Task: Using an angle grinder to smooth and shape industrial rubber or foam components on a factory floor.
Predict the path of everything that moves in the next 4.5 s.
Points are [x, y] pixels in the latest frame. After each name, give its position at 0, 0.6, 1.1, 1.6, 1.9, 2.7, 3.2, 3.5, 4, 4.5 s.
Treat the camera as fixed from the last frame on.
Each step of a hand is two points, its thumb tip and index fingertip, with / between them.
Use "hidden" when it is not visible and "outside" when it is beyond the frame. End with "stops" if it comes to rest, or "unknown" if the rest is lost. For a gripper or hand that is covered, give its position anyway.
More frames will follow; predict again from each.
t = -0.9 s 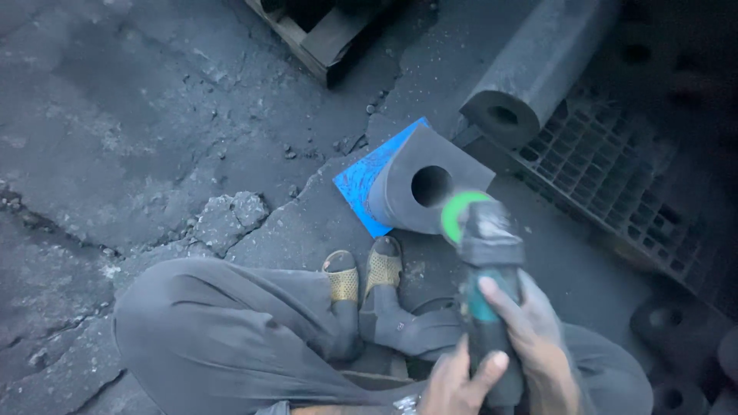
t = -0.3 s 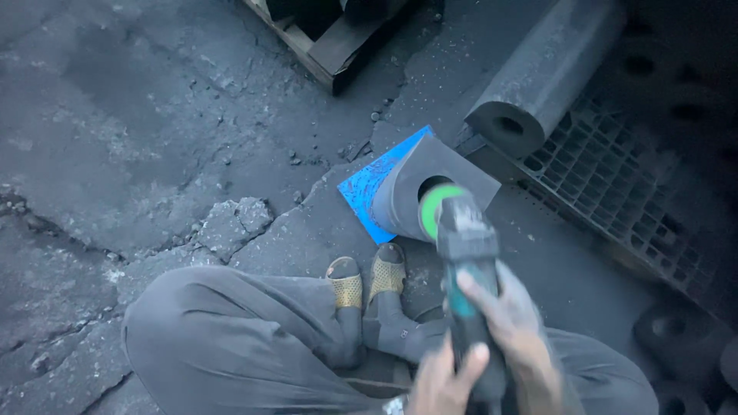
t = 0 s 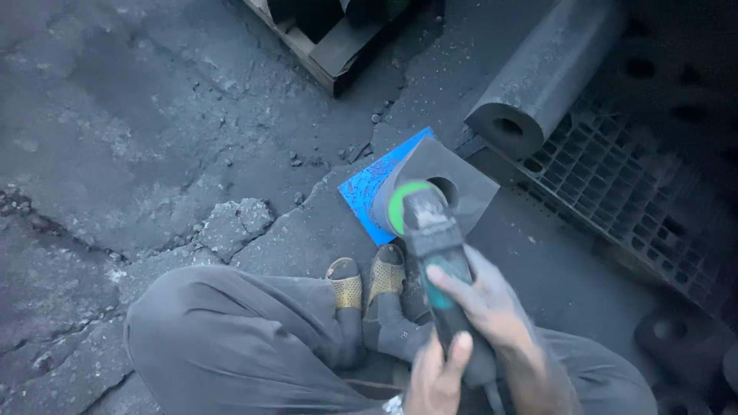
angle grinder with green disc: [444, 267] [479, 254] [474, 291] [488, 282] [500, 266] [508, 291] [562, 311] [527, 309] [495, 312] [501, 311]
gray foam block with round hole: [429, 184] [429, 184] [429, 184] [429, 184] [429, 184] [429, 184] [438, 194] [431, 204] [419, 201] [419, 201]
left hand: [465, 340]/[463, 311] [492, 318]/[485, 303] [496, 363]/[491, 326] [512, 346]/[500, 311] [513, 346]/[507, 335] [499, 355]/[484, 336] [463, 238]/[448, 207] [413, 253]/[431, 220] [493, 375]/[471, 361] [501, 376]/[478, 344]
right hand: [435, 272]/[436, 260] [476, 246]/[467, 247] [471, 292]/[472, 279] [484, 278]/[483, 268] [492, 266]/[488, 255] [509, 286]/[498, 282] [577, 309]/[551, 290] [529, 308]/[514, 290] [484, 310]/[483, 300] [489, 309]/[487, 302]

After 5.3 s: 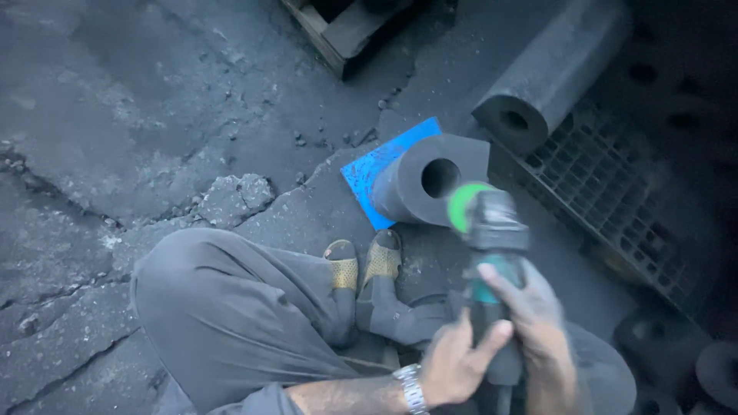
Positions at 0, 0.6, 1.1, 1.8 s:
angle grinder with green disc: [496, 271] [561, 271] [555, 296] [550, 300]
gray foam block with round hole: [431, 180] [431, 180] [449, 182] [450, 183]
left hand: [504, 328]/[483, 314] [533, 323]/[503, 321] [469, 240]/[459, 192] [483, 174]/[471, 121]
right hand: [487, 270]/[485, 265] [563, 260]/[545, 256] [566, 289]/[545, 279] [562, 293]/[540, 285]

